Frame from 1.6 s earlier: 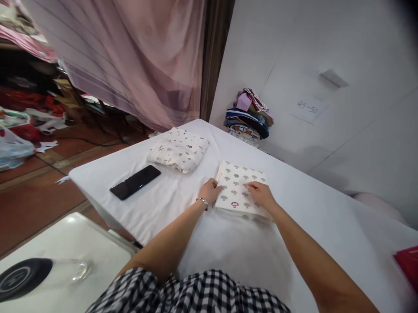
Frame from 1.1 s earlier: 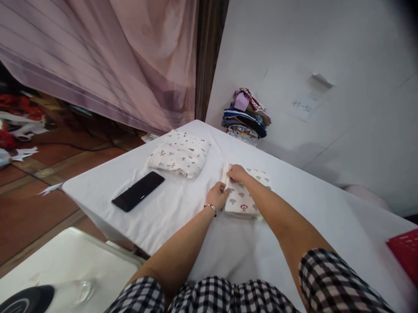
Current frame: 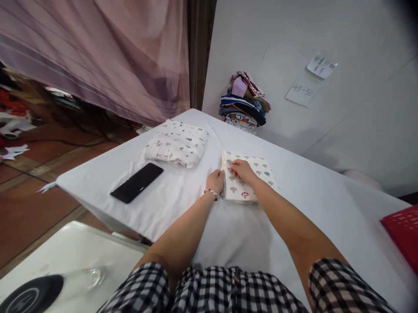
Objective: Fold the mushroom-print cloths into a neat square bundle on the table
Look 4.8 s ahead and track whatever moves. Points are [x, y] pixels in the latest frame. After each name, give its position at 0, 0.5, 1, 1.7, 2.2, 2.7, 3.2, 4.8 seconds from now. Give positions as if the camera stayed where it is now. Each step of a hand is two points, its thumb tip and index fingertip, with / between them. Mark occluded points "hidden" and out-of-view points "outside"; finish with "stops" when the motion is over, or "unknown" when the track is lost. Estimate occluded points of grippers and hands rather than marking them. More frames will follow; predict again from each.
folded white mushroom-print cloth: [249, 178] [251, 180] [252, 181] [252, 181] [253, 182] [251, 182] [240, 181] [237, 183]
left hand: [223, 172]/[225, 177] [221, 171]/[222, 176] [225, 174]/[224, 180] [225, 191]/[222, 195] [227, 195]/[223, 200] stops
right hand: [230, 166]/[230, 167] [229, 191]/[229, 190] [231, 196]/[229, 196] [235, 190]/[235, 193] [231, 195]/[230, 195] [233, 195]/[227, 195] [223, 154]/[225, 153] unknown

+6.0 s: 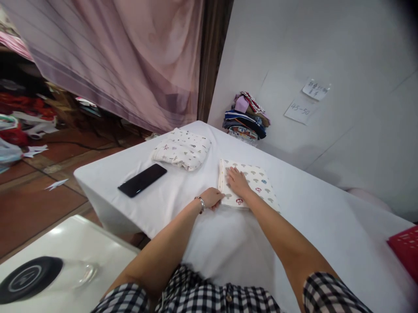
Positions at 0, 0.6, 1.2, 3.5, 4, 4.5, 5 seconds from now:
folded white mushroom-print cloth: [248, 183] [250, 183] [247, 183] [254, 191] [254, 191] [253, 191] [255, 188]
left hand: [226, 196]/[220, 202] [225, 194]/[219, 200] [227, 187]/[219, 183] [238, 166]/[231, 169] [237, 166]/[231, 168] [248, 173]/[241, 166] [247, 169]/[245, 165]
right hand: [227, 177]/[225, 172] [231, 183]/[228, 177] [279, 198]/[274, 198] [269, 171]/[271, 172] [268, 170]/[270, 167] [254, 178]/[254, 171] [255, 191]/[254, 183]

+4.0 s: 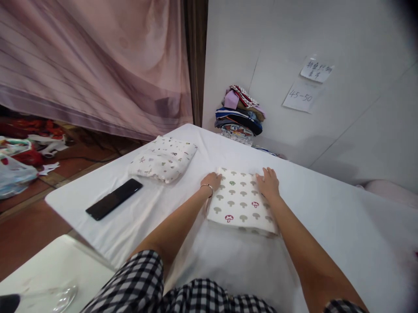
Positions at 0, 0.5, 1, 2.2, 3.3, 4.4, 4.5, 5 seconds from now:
left hand: [221, 174]/[217, 175] [235, 181]/[229, 172] [232, 177]/[231, 171] [212, 206]/[210, 212] [206, 204]/[206, 210] [211, 215]/[210, 217] [212, 211]/[209, 217] [214, 214]/[211, 219]
right hand: [258, 175]/[262, 170] [242, 185]/[244, 176] [241, 201]/[242, 191] [217, 221]/[217, 209] [218, 216]/[215, 210] [215, 221]/[211, 212] [214, 222]/[210, 213] [228, 196]/[221, 193]

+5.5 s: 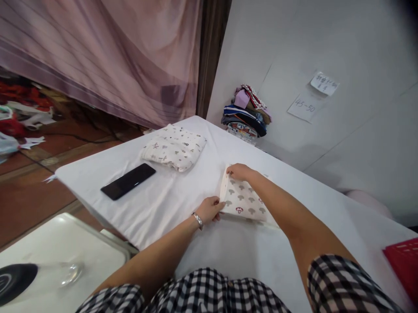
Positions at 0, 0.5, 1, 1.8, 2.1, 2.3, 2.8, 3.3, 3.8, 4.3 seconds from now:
left hand: [228, 203]/[221, 208] [227, 203]/[221, 208] [227, 204]/[222, 209] [226, 204]/[221, 208] [226, 204]/[221, 209] [226, 204]/[221, 209] [224, 205]/[220, 210] [223, 204]/[219, 212] [223, 203]/[219, 212] [244, 191]/[241, 180]
right hand: [232, 175]/[226, 174] [231, 175]/[226, 176] [231, 174]/[228, 173] [231, 170]/[226, 169] [231, 168]/[227, 168] [230, 168]/[226, 167] [229, 167]/[228, 166] [224, 175]/[223, 168] [219, 184]/[219, 176] [252, 182]/[253, 173]

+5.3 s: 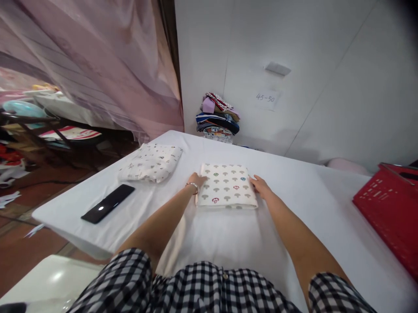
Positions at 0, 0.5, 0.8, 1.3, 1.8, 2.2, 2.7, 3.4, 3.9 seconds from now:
folded white mushroom-print cloth: [226, 185] [225, 185] [226, 185] [227, 183] [233, 158] [234, 178] [232, 192] stops
left hand: [206, 177]/[200, 177] [207, 178]/[201, 178] [207, 180]/[199, 176] [210, 179]/[211, 171] [211, 155]/[212, 149] [212, 180]/[215, 174] [199, 199]/[211, 196] [209, 194]/[204, 195] [209, 196]/[206, 198]
right hand: [249, 178]/[253, 175] [241, 166]/[246, 166] [240, 166]/[239, 163] [244, 165]/[245, 151] [258, 149]/[260, 133] [263, 195]/[262, 184] [265, 211]/[256, 207] [229, 188]/[227, 188] [209, 182]/[214, 183]

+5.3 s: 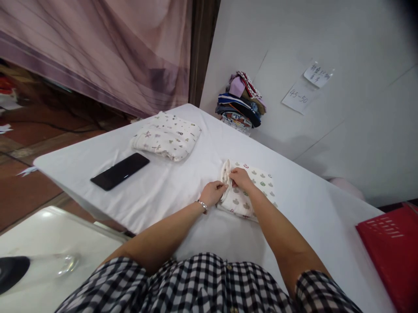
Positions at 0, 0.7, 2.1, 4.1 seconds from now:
left hand: [227, 186]/[225, 191] [226, 192]/[221, 194] [229, 162]/[228, 164] [227, 173]/[225, 174]
right hand: [230, 177]/[230, 175] [229, 175]/[229, 176] [242, 164]/[240, 163] [231, 189]/[229, 178]

